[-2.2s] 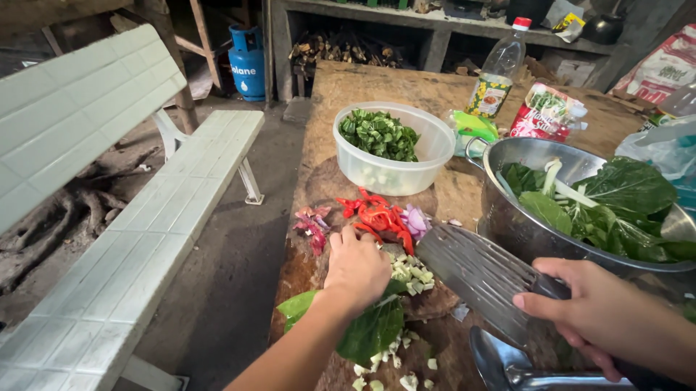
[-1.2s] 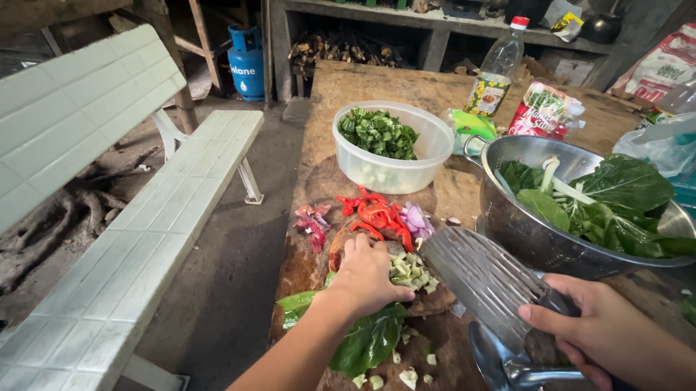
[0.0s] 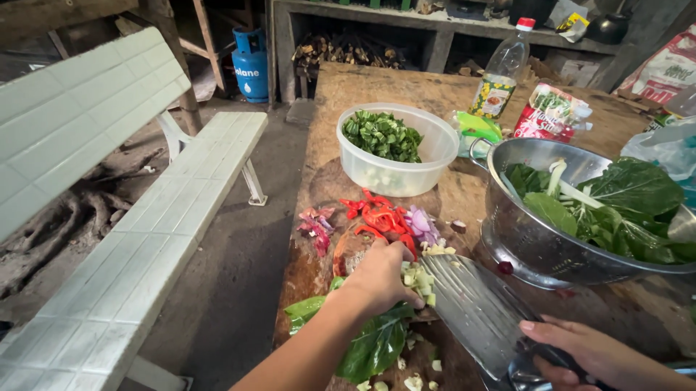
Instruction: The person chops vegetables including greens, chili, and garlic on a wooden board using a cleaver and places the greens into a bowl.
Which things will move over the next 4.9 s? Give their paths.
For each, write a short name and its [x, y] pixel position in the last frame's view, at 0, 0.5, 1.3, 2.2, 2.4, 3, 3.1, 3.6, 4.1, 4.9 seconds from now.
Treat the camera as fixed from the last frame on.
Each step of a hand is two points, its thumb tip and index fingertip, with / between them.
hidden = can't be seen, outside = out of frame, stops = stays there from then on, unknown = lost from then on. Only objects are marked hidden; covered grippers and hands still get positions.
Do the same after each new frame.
steel cleaver with black handle: [492, 324] [494, 341] [504, 311] [455, 159] [455, 155] [492, 206] [510, 234] [518, 262] [495, 227] [470, 256]
pile of chopped pale green stems: [418, 280] [422, 290] [437, 264] [397, 150] [398, 157] hidden hidden hidden hidden hidden
left hand: [418, 309]/[407, 258] [415, 316]/[415, 267] [425, 289]/[432, 245] [409, 154]/[410, 155] [401, 161]/[405, 157] [393, 172]/[391, 176] [415, 240]/[408, 237] [427, 302]/[427, 281] [404, 134]/[398, 133] [417, 257]/[385, 241]
right hand: [528, 328]/[544, 355] [523, 347]/[541, 378] [541, 318]/[583, 361] [448, 144]/[450, 154] [463, 137]/[446, 151] [509, 196]/[524, 218] [523, 221]/[536, 242] [532, 257]/[551, 277] [510, 219]/[521, 234] [470, 248]/[480, 263]

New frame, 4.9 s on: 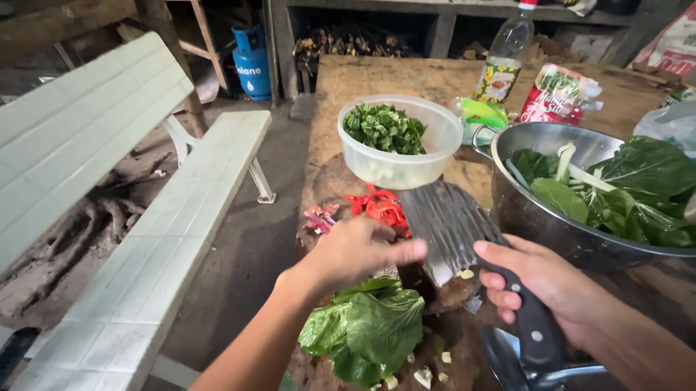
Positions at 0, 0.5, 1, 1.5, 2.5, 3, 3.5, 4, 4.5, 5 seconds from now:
steel cleaver with black handle: [476, 250] [490, 258] [496, 257] [502, 258] [498, 255] [465, 263] [461, 273] [435, 263] [456, 272] [447, 273]
bunch of green bok choy leaves: [365, 328] [376, 323] [388, 266] [399, 262] [405, 268] [403, 278] [401, 285] [401, 284] [404, 285] [399, 290]
left hand: [421, 252]/[390, 236] [392, 337]/[356, 277] [401, 261]/[375, 247] [413, 255]/[408, 222] [378, 291]/[392, 269] [404, 283]/[397, 254] [398, 288]/[396, 277] stops
right hand: [476, 242]/[487, 256] [503, 258]/[514, 269] [508, 259]/[517, 268] [510, 260]/[520, 272] [507, 261]/[516, 276] [466, 273]/[485, 279] [469, 275]/[476, 283] [438, 272]/[445, 286] [465, 284]/[466, 293] [459, 284]/[465, 292]

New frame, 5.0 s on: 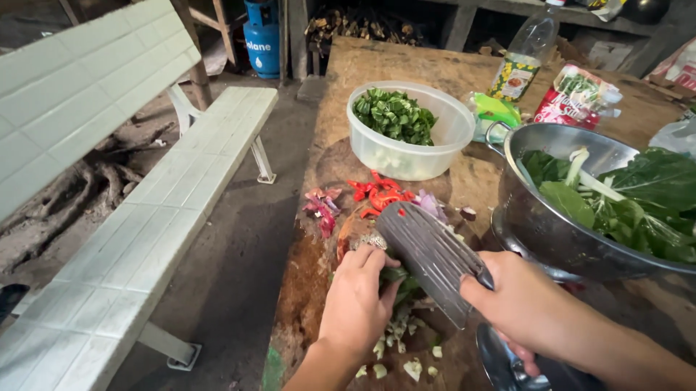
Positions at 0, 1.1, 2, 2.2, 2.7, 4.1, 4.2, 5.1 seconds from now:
steel cleaver with black handle: [446, 269] [448, 247] [428, 265] [430, 268] [426, 265] [416, 255] [403, 246] [417, 269]
bunch of green bok choy leaves: [396, 282] [401, 273] [392, 275] [389, 275] [385, 278] [381, 273] [384, 274] [404, 264]
left hand: [394, 285]/[393, 267] [389, 273]/[391, 253] [379, 273]/[381, 261] [378, 276]/[379, 258] [376, 277]/[369, 265] [375, 268]/[375, 263] [375, 273]/[375, 268] [371, 268]/[364, 256]
right hand: [457, 281]/[462, 289] [453, 255]/[462, 276] [436, 278]/[433, 281] [443, 280]/[449, 289] [437, 276]/[445, 286] [424, 266]/[429, 275] [410, 260]/[419, 273] [425, 283]/[429, 292]

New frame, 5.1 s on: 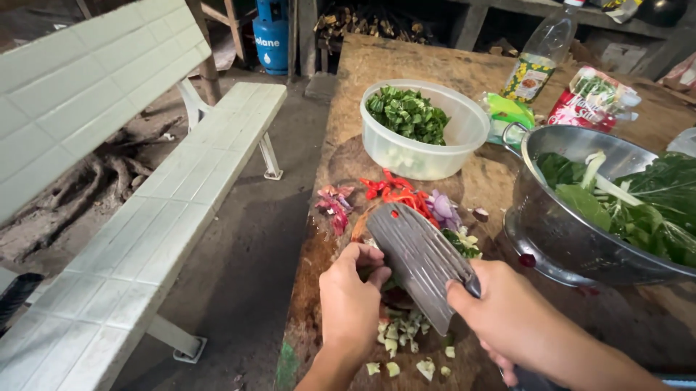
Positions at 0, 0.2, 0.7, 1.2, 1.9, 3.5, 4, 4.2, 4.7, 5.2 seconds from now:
steel cleaver with black handle: [433, 272] [405, 262] [427, 248] [428, 265] [480, 233] [472, 99] [487, 115] [485, 114] [521, 91] [551, 174]
bunch of green bok choy leaves: [419, 266] [425, 259] [402, 265] [415, 275] [424, 259] [439, 91] [428, 101] [421, 107] stops
left hand: [385, 269]/[378, 257] [379, 281]/[374, 275] [383, 281]/[386, 270] [382, 279]/[385, 268] [433, 263]/[397, 222] [438, 82]/[425, 75] unknown
right hand: [441, 286]/[445, 295] [413, 273]/[420, 287] [435, 260]/[443, 275] [439, 278]/[443, 292] [484, 245]/[490, 261] [477, 82]/[477, 96] [475, 94]/[476, 105] [480, 88]/[479, 100] [526, 78]/[532, 90] [556, 177]/[558, 190]

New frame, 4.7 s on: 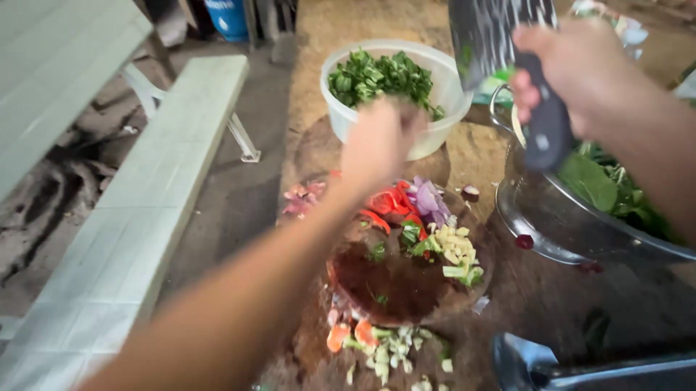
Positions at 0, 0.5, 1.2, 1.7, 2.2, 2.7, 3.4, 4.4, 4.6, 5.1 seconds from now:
steel cleaver with black handle: [513, 54] [647, 239] [617, 187] [604, 143] [562, 156] [633, 224] [552, 163] [563, 331] outside outside
left hand: [422, 122]/[409, 125] [427, 258]/[407, 222] [403, 153]/[404, 157] [415, 92]/[425, 75] [420, 91]/[431, 88] [477, 293]/[467, 276] [406, 114]/[406, 106] [375, 219]/[368, 220] [395, 252]/[388, 250] [430, 246]/[426, 236]
right hand: [520, 37]/[528, 52] [564, 174]/[568, 190] [569, 160]/[571, 173] [551, 135]/[556, 151] [525, 140]/[530, 159] [554, 175]/[560, 191] [515, 140]/[521, 158] [527, 259]/[539, 297] [517, 293]/[525, 319] [490, 307]/[496, 303]

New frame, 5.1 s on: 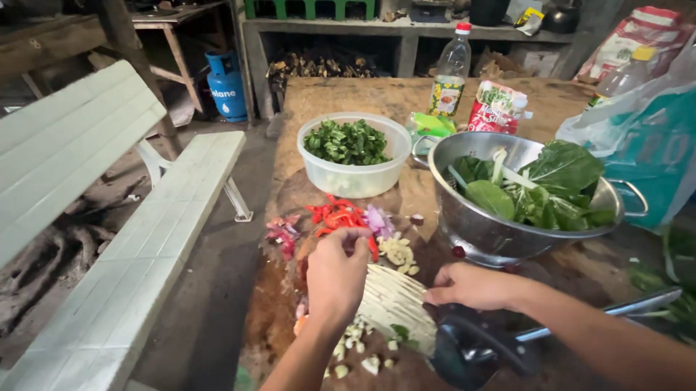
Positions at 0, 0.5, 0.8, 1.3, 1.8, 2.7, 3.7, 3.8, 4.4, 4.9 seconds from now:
steel cleaver with black handle: [419, 313] [496, 260] stops
bok choy leaf with white stalk: [493, 189] [493, 189] [493, 189] [489, 200] [520, 183] [538, 201] [430, 160] [425, 159] [472, 206] [445, 213]
broad bok choy leaf with white stalk: [546, 201] [546, 201] [541, 202] [578, 181] [579, 174] [595, 168] [468, 158] [465, 155] [515, 190] [510, 201]
left hand: [364, 238]/[365, 235] [486, 171]/[495, 165] [493, 175]/[495, 171] [506, 169]/[484, 170] [527, 120]/[517, 112] [557, 116]/[552, 114] [499, 189]/[512, 187] [484, 187]/[497, 182] [516, 165]/[511, 172] [541, 163]/[525, 173]
right hand: [427, 296]/[437, 298] [527, 172]/[525, 179] [506, 184]/[514, 183] [554, 140]/[548, 150] [549, 127]/[543, 135] [560, 98]/[546, 98] [528, 201]/[547, 213] [529, 203]/[547, 216] [542, 156]/[527, 172] [547, 156]/[523, 166]

